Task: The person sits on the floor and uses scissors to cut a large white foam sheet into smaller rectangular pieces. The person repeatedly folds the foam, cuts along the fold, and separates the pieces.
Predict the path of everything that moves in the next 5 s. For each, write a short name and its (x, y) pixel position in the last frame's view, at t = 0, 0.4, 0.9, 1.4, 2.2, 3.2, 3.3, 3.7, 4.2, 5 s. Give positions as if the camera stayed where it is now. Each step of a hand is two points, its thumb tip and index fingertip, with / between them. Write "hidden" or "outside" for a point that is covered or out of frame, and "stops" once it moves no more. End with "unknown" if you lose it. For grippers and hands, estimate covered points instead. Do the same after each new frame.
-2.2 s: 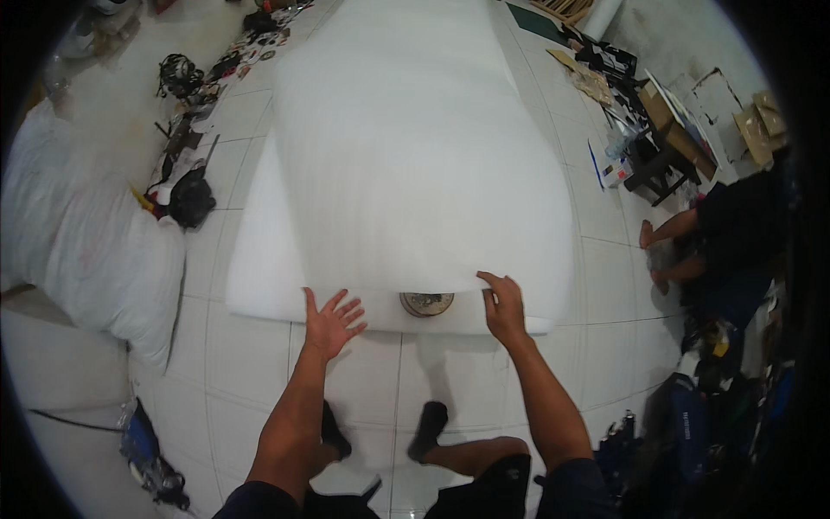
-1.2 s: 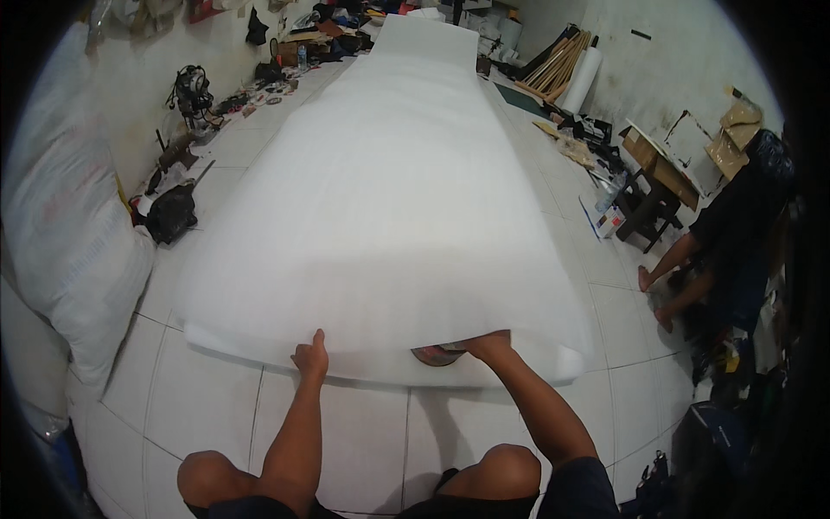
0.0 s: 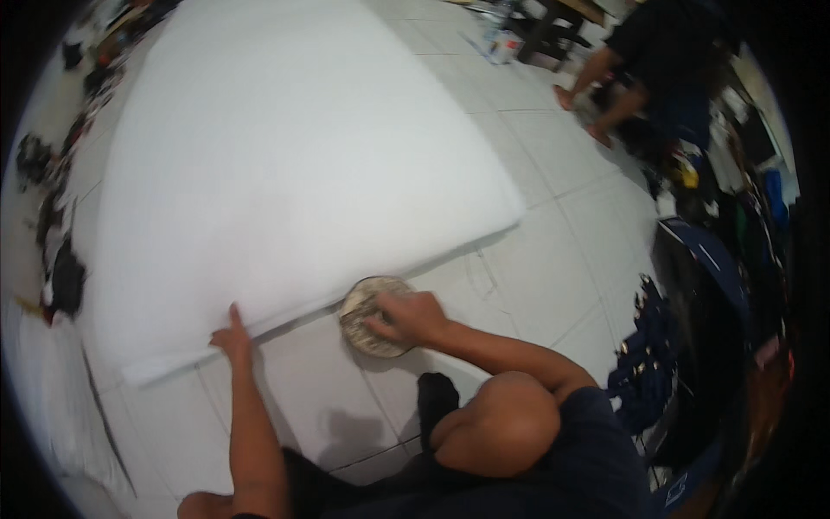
large white foam sheet: (292, 110) (325, 93) (341, 108) (313, 126) (249, 187) (217, 111) stops
round red tin can: (379, 317) (381, 319) (381, 319) (381, 319) (381, 319) (384, 323) (380, 322) (382, 307) (321, 226) (303, 240)
left hand: (233, 306)/(219, 331) (231, 311)/(220, 326) (189, 323)/(194, 326) (191, 336)/(198, 338) (269, 344)/(248, 296) (270, 337)/(261, 308) (267, 336)/(259, 308) (266, 334)/(259, 306) (279, 345)/(266, 313) (139, 377)/(138, 384)
right hand: (370, 323)/(386, 308) (490, 204)/(510, 198) (505, 193)/(513, 197) (499, 192)/(516, 192) (515, 191)/(527, 193) (382, 334)/(394, 315) (384, 334)/(397, 320) (385, 290)/(403, 278) (307, 219)/(320, 202) (670, 344)/(665, 358)

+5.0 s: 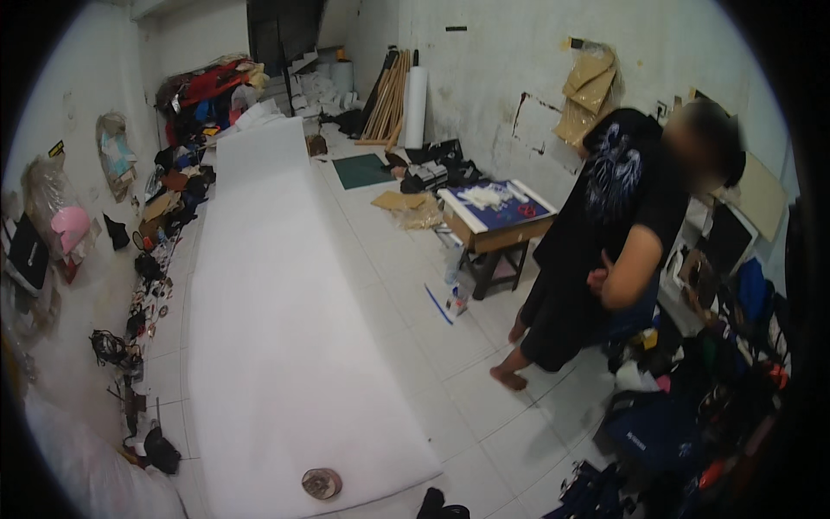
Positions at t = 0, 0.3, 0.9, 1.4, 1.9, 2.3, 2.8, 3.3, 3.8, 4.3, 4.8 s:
large white foam sheet: (279, 298) (279, 298) (279, 298) (279, 298) (279, 298) (279, 298) (279, 298) (279, 298) (270, 156) (271, 153) (277, 151)
left hand: outside (340, 481)/(331, 482) (381, 280)/(375, 284) (345, 261)/(339, 273) (329, 220)/(323, 230) (317, 158)/(313, 163) (319, 178)/(319, 181) (299, 142)/(297, 146) (328, 137)/(332, 141) (339, 133)/(343, 136) (336, 128)/(335, 132)
right hand: outside (513, 417)/(514, 418) (486, 322)/(490, 327) (436, 245)/(439, 249) (407, 182)/(410, 186) (405, 178)/(409, 181) (361, 130)/(363, 132) (317, 124)/(319, 126) (290, 138)/(293, 141) (279, 134)/(283, 138) (325, 123)/(324, 127)

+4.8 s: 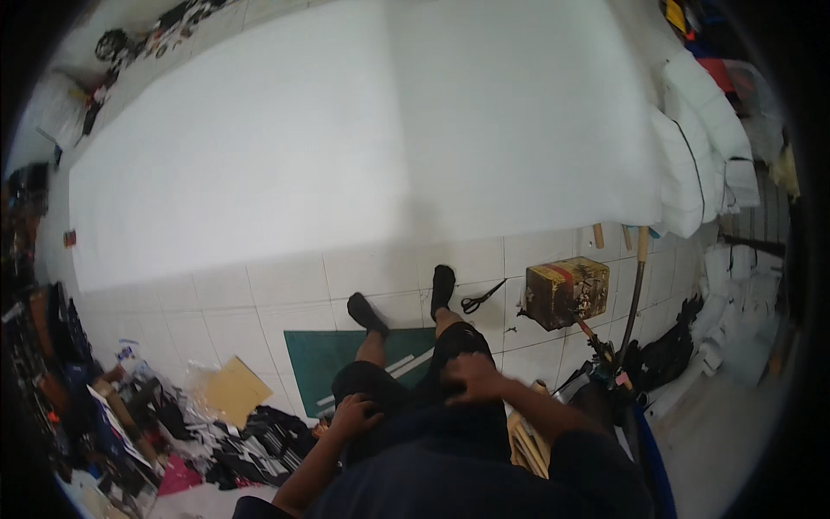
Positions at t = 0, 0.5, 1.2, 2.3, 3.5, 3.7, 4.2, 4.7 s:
large white foam sheet: (350, 136) (350, 136) (301, 198) (309, 162) (322, 162) (316, 163) (315, 162) (318, 152)
left hand: (377, 413)/(371, 400) (340, 285)/(334, 286) (316, 238)/(321, 237) (319, 226)/(313, 249) (324, 227)/(332, 240) (321, 232)/(330, 238) (323, 234)/(330, 229) (323, 233)/(330, 225)
right hand: (454, 389)/(454, 369) (488, 260)/(492, 271) (498, 173)/(492, 165) (488, 205)/(481, 201) (425, 207)/(428, 202) (420, 207)/(420, 203) (425, 216)/(427, 208) (423, 218)/(426, 209)

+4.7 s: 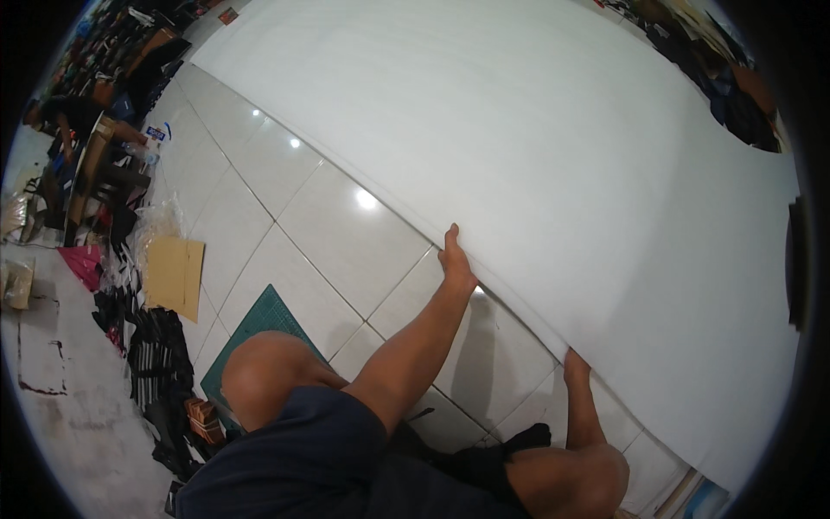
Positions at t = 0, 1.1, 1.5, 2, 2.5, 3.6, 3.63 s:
large white foam sheet: (525, 143) (550, 189) (544, 175) (562, 170) stops
left hand: (453, 224)/(466, 230) (441, 219)/(457, 219) (443, 221)/(451, 237) (474, 223)/(436, 212) (524, 344)/(556, 319) (546, 344)/(571, 330) (547, 345)/(572, 330)
right hand: (570, 340)/(579, 332) (591, 373)/(580, 378) (546, 374)/(564, 359) (549, 348)/(559, 328) (581, 414)/(598, 404) (514, 486)/(513, 498) (513, 487)/(513, 499)

